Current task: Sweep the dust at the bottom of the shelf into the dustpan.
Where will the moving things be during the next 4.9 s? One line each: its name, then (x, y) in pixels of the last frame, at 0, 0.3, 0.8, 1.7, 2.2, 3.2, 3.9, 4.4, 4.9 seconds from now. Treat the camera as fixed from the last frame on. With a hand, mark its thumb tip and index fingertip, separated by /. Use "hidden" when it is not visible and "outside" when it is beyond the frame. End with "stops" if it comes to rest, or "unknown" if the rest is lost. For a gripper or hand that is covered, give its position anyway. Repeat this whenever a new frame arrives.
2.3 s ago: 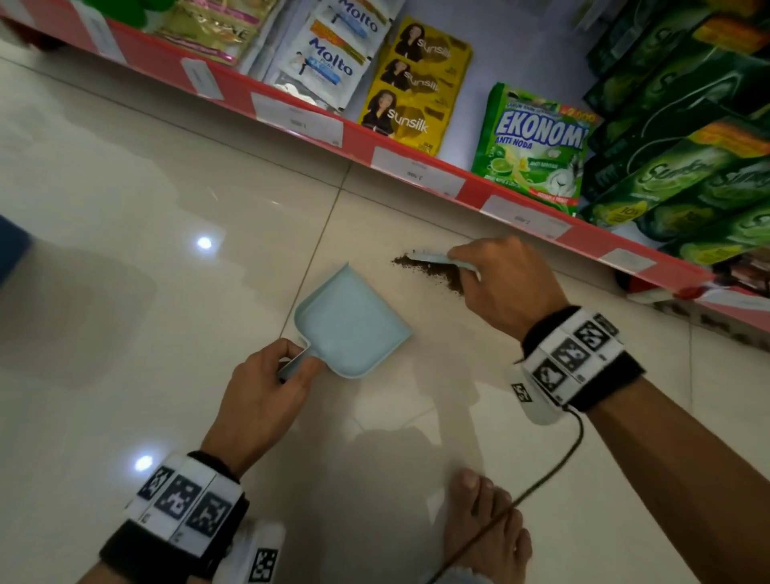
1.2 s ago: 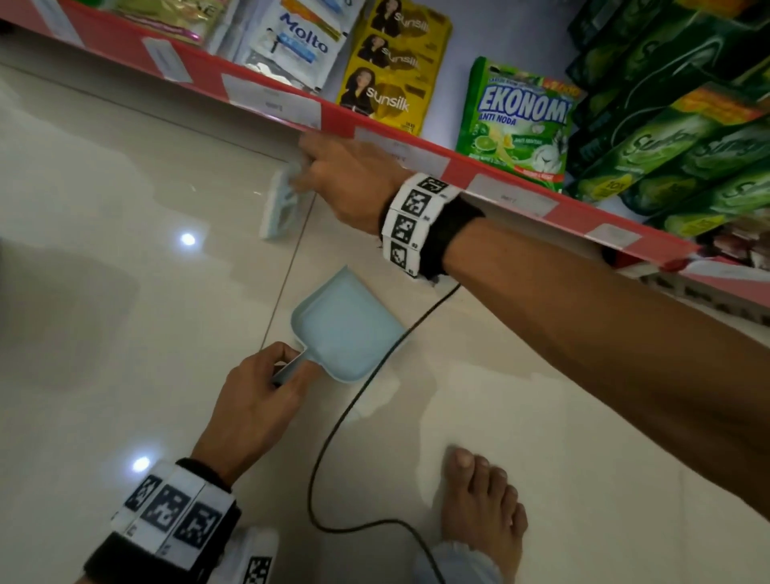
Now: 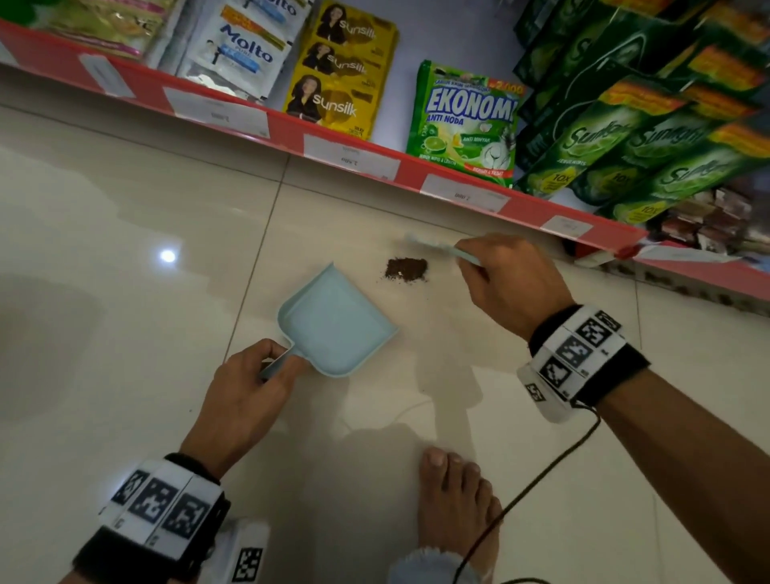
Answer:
light blue dustpan: (333, 323) (335, 322) (370, 311) (377, 312) (372, 317) (367, 320) (365, 320) (326, 363) (330, 355)
small light blue hand brush: (440, 248) (413, 265) (443, 244) (408, 266) (400, 270) (388, 279) (408, 245) (377, 269) (372, 249)
left hand: (302, 353)/(289, 377) (305, 352)/(293, 375) (353, 333)/(322, 363) (363, 330)/(343, 357) (358, 334)/(345, 360) (351, 341)/(342, 367) (349, 345)/(351, 371) (301, 399)/(299, 431) (304, 394)/(301, 421)
right hand: (464, 258)/(472, 275) (426, 277)/(430, 286) (450, 248)/(459, 262) (427, 246)/(434, 261) (423, 240)/(426, 259) (398, 259)/(399, 275) (424, 227)/(424, 246) (416, 285)/(394, 272) (411, 255)/(390, 242)

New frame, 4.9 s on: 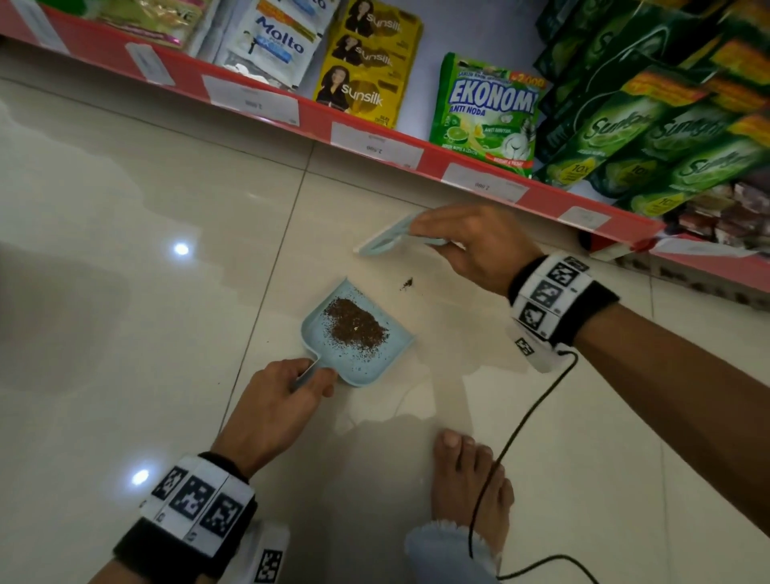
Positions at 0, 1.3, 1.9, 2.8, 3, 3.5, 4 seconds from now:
light blue dustpan: (353, 334) (386, 324) (389, 324) (380, 328) (376, 331) (371, 333) (365, 336)
small light blue hand brush: (395, 235) (425, 276) (428, 275) (404, 280) (405, 284) (414, 274) (400, 278)
left hand: (328, 368)/(324, 396) (368, 343)/(358, 368) (368, 343)/(355, 369) (362, 349)/(351, 372) (359, 352)/(350, 374) (353, 357)/(342, 380) (345, 360)/(336, 383)
right hand: (432, 241)/(412, 228) (437, 279)/(443, 291) (440, 271)/(445, 283) (418, 280)/(424, 286) (423, 271)/(423, 278) (430, 266)/(430, 273) (412, 279)/(416, 287)

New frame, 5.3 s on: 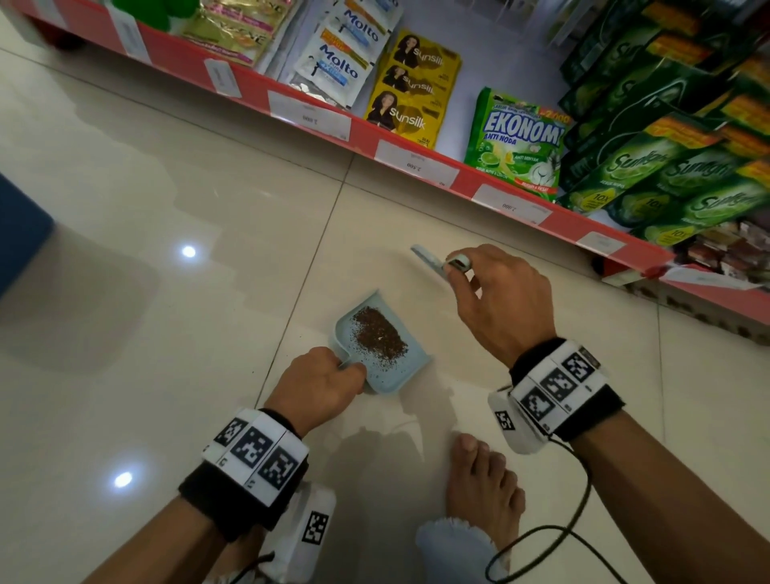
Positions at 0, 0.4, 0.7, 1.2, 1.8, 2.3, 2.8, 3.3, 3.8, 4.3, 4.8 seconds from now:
light blue dustpan: (378, 343) (376, 346) (377, 344) (378, 341) (543, 317) (631, 333) (639, 332) (651, 338) (640, 332) (646, 346) (650, 354)
small light blue hand brush: (436, 263) (405, 304) (420, 281) (408, 317) (660, 284) outside (762, 336) (729, 320) (679, 303) (725, 319) (696, 321)
right hand: (452, 264)/(451, 270) (424, 294)/(422, 300) (436, 284)/(438, 291) (424, 313)/(420, 315) (711, 286)/(692, 280) outside outside (766, 339)/(752, 333) (688, 313)/(677, 284) outside/(750, 331) (748, 352)/(712, 331)

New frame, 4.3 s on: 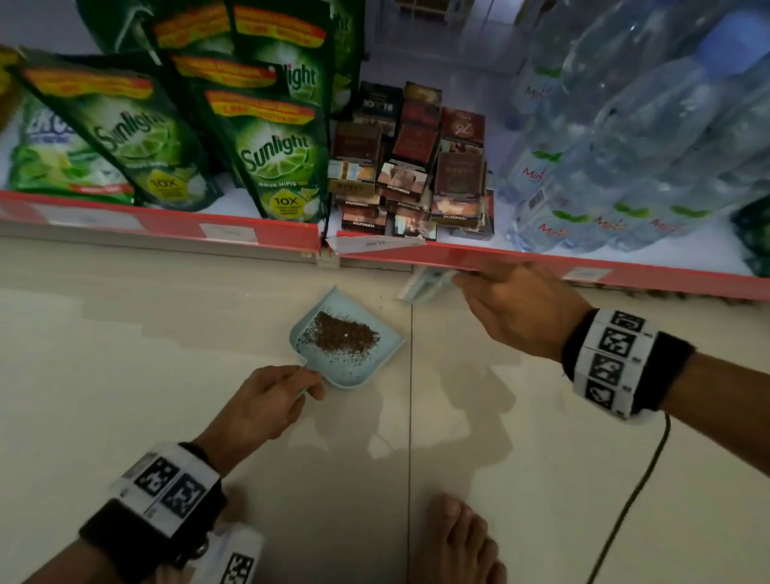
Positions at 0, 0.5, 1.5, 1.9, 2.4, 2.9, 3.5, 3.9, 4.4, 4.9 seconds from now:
light blue dustpan: (343, 340) (359, 346) (352, 353) (340, 359) (353, 348) (359, 345) (360, 355) (364, 359) (368, 353) (356, 349)
small light blue hand brush: (427, 283) (415, 290) (398, 286) (441, 305) (373, 269) (460, 293) (493, 302) (430, 308) (399, 278) (488, 324)
left hand: (313, 368)/(316, 400) (330, 382)/(332, 410) (325, 389)/(325, 418) (313, 396)/(313, 426) (324, 383)/(325, 412) (330, 380)/(330, 408) (331, 387)/(330, 417) (335, 390)/(331, 421) (339, 386)/(334, 416) (326, 382)/(325, 412)
right hand: (471, 286)/(469, 288) (475, 315)/(441, 297) (447, 294)/(431, 283) (496, 320)/(474, 306) (409, 278)/(394, 257) (511, 313)/(497, 297) (550, 319)/(531, 304) (484, 323)/(461, 308) (439, 290)/(430, 274) (535, 339)/(518, 326)

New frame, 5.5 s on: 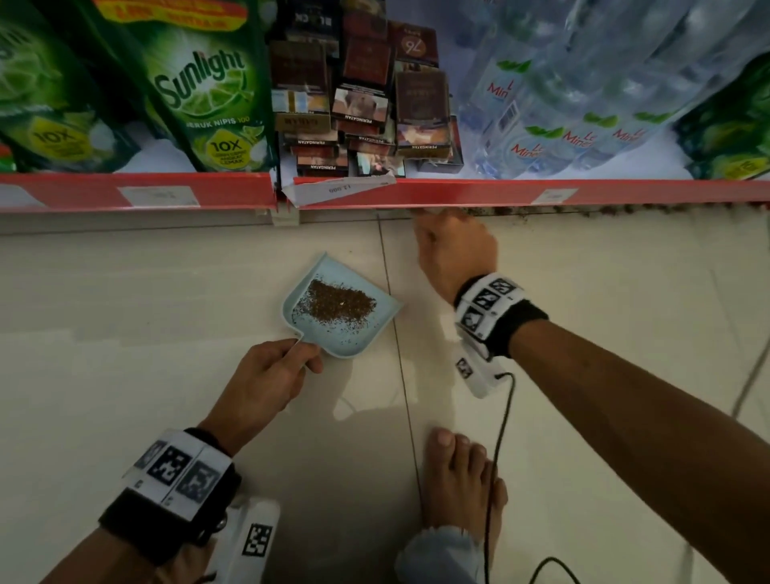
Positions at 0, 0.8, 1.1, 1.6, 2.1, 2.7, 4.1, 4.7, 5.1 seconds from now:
light blue dustpan: (338, 307) (390, 281) (390, 283) (341, 310) (366, 313) (401, 316) (402, 296) (376, 302) (408, 297)
small light blue hand brush: (468, 248) (469, 231) (447, 227) (335, 219) (391, 226) (487, 244) (523, 225) (398, 222) (475, 236)
left hand: (311, 343)/(314, 374) (363, 314)/(364, 344) (367, 318)/(370, 348) (325, 354)/(340, 382) (357, 363)/(365, 392) (386, 361)/(388, 389) (378, 336)/(386, 365) (354, 346)/(363, 373) (382, 340)/(388, 368)
right hand: (420, 230)/(411, 222) (503, 251)/(490, 245) (502, 234)/(488, 222) (387, 228)/(361, 213) (446, 233)/(417, 218) (545, 246)/(524, 233) (558, 245)/(547, 240) (437, 235)/(422, 222) (526, 242)/(510, 233)

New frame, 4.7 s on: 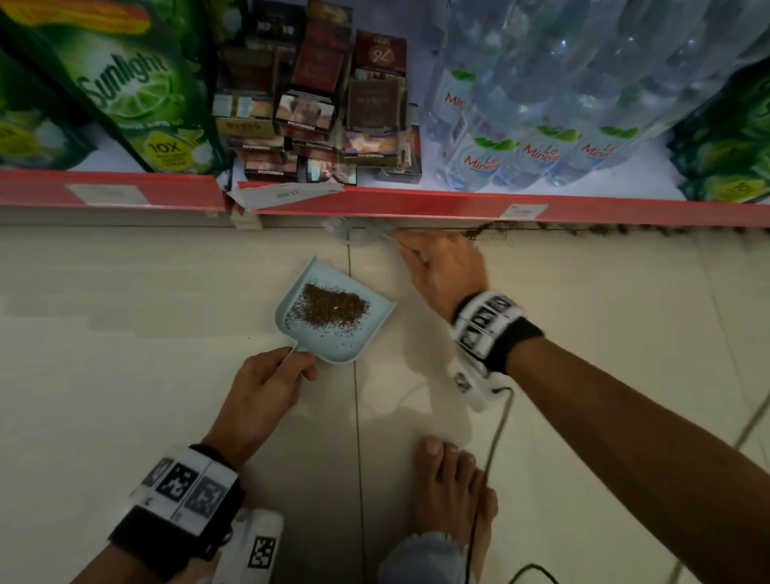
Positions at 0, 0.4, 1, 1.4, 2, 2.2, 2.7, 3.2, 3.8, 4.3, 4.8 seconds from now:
light blue dustpan: (331, 311) (363, 308) (373, 314) (407, 298) (426, 295) (441, 301) (569, 290) (680, 282) (690, 258) (690, 265) (673, 265)
small light blue hand brush: (360, 231) (433, 249) (483, 247) (529, 264) (490, 268) (555, 275) (713, 259) (723, 285) outside (732, 256) (744, 251)
left hand: (304, 354)/(309, 383) (334, 350)/(335, 379) (342, 350)/(339, 383) (379, 333)/(371, 361) (395, 329)/(382, 354) (415, 333)/(400, 358) (528, 316)/(530, 342) (648, 294)/(620, 310) (663, 271)/(637, 288) (665, 277)/(644, 295) (641, 278)/(629, 296)
right hand: (398, 246)/(386, 233) (484, 258)/(471, 248) (533, 252)/(521, 241) (574, 272)/(564, 268) (539, 280)/(524, 274) (609, 288)/(593, 279) (767, 256)/(746, 267) (706, 277)/(706, 287) outside (749, 271)/(734, 263) (758, 260)/(741, 256)

